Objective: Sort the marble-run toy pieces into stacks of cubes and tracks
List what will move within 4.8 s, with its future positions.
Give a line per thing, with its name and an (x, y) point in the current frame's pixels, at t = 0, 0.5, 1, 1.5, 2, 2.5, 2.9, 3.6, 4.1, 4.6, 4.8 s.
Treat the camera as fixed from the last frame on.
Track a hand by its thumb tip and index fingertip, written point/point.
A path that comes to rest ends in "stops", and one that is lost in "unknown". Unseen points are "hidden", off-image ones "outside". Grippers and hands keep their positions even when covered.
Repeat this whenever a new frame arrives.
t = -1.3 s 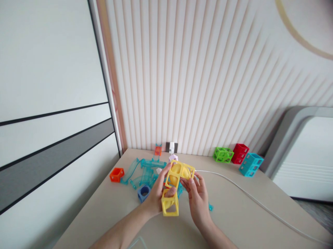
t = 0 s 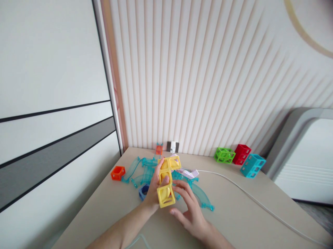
single yellow cube: (166, 196) (178, 189) (186, 184) (189, 179) (181, 179) (180, 180) (180, 180) (183, 181) stops
L-shaped yellow cube block: (168, 169) (172, 168) (176, 170) (168, 163) (170, 167) (172, 168) (171, 168) (174, 170) (177, 171) (172, 173) (173, 173)
left hand: (167, 175)/(164, 158) (176, 188)/(170, 165) (173, 190)/(174, 172) (164, 173)/(162, 166) (166, 176)/(164, 172) (168, 181)/(166, 176) (167, 180)/(164, 175) (170, 180)/(165, 161) (172, 182)/(171, 165) (173, 181)/(172, 166) (174, 183)/(172, 170)
right hand: (173, 208)/(172, 188) (179, 195)/(179, 199) (189, 189)/(188, 193) (190, 187)/(190, 190) (183, 187)/(184, 191) (182, 188)/(184, 192) (192, 185)/(187, 180) (189, 181)/(184, 171) (191, 180)/(188, 168) (187, 188)/(186, 174) (188, 186)/(190, 170)

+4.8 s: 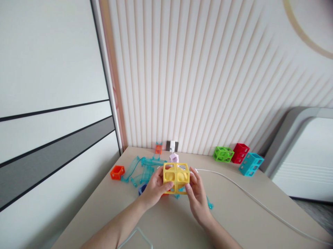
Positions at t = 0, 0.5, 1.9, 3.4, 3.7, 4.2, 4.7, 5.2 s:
single yellow cube: (183, 180) (180, 183) (185, 177) (237, 164) stops
L-shaped yellow cube block: (173, 172) (170, 175) (189, 169) (230, 161) stops
left hand: (173, 182)/(171, 169) (175, 188)/(169, 174) (173, 190)/(173, 171) unknown
right hand: (187, 184)/(190, 169) (183, 189)/(186, 173) (181, 182)/(204, 167) (220, 163)/(247, 167) (219, 166)/(247, 168) (205, 167)/(206, 161) (179, 189)/(173, 183) (168, 195)/(163, 192)

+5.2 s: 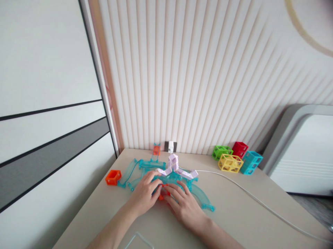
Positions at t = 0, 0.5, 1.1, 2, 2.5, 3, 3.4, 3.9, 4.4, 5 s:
orange cube: (163, 194) (164, 198) (166, 195) (176, 183) (175, 184) (175, 183) (176, 183) (175, 184) (181, 178) (175, 188)
orange cube: (113, 177) (113, 177) (114, 173) (116, 168) (123, 164) (123, 162) (123, 163) (126, 161) (158, 182) (164, 194)
left hand: (159, 185)/(163, 186) (159, 184)/(164, 185) (130, 166)/(132, 164) (117, 170)/(118, 164) (124, 165)/(124, 152) (122, 164)/(122, 153) (123, 167)/(126, 155) (126, 165)/(127, 152) (155, 183)/(158, 173) (164, 198)/(169, 178)
right hand: (168, 201)/(163, 197) (173, 198)/(168, 200) (178, 200)/(172, 199) (185, 189)/(179, 187) (184, 189)/(178, 187) (184, 189)/(178, 187) (183, 189)/(179, 188) (183, 189)/(178, 187) (187, 186)/(183, 181) (183, 194)/(178, 189)

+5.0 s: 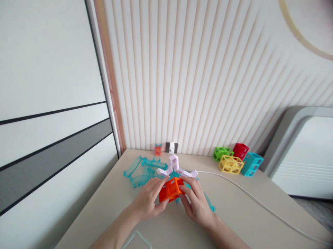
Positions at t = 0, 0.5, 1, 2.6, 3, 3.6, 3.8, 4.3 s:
orange cube: (175, 187) (178, 186) (178, 186) (191, 182) (190, 179) (188, 179) stops
orange cube: (165, 192) (166, 198) (167, 197) (183, 178) (184, 177) (183, 179) stops
translucent teal track: (158, 154) (158, 154) (158, 154) (159, 155) (160, 153) (158, 153) (158, 160) (160, 163)
left hand: (164, 197)/(169, 178) (167, 196)/(171, 181) (168, 190)/(172, 180) (161, 157)/(156, 151) (159, 161)/(161, 152) (151, 157)/(157, 151) (148, 158)/(154, 156) (156, 166)/(158, 163)
right hand: (183, 193)/(178, 188) (186, 189)/(181, 185) (185, 193)/(180, 184) (190, 187)/(195, 172) (188, 186)/(192, 173) (187, 186)/(191, 173) stops

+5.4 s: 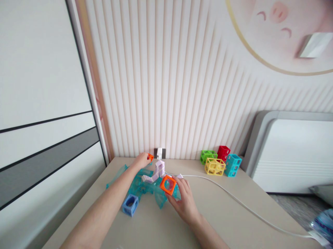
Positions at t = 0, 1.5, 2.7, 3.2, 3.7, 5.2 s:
orange cube: (169, 185) (175, 177) (162, 182) (153, 173) (154, 176) (217, 164)
orange cube: hidden (169, 184) (158, 196) (152, 187) (153, 190) (212, 168)
orange cube: (150, 158) (145, 191) (154, 211) (151, 203) (151, 206) (207, 172)
left hand: (152, 159)/(151, 155) (139, 190)/(149, 182) (155, 199)/(158, 181) (149, 190)/(151, 175) (149, 193)/(153, 178) (140, 201)/(149, 197)
right hand: (169, 192)/(171, 178) (176, 184)/(183, 169) (168, 191)/(172, 173) (161, 197)/(161, 182) (161, 201)/(161, 182) (207, 177)/(214, 169)

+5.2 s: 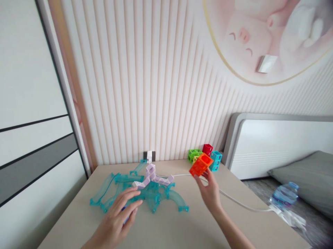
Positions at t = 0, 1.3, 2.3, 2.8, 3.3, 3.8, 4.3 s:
orange cube: (204, 161) (225, 166) stops
orange cube: (200, 166) (223, 172) stops
orange cube: (196, 170) (221, 177) stops
blue cube: hidden (122, 218) (151, 204) (149, 201) (188, 174) (236, 186) (236, 189)
left hand: (133, 210)/(143, 203) (123, 223)/(124, 206) (146, 209)/(151, 192) (147, 207)/(147, 192) (147, 208)/(151, 208) (150, 214)/(153, 219) (151, 214)/(154, 219)

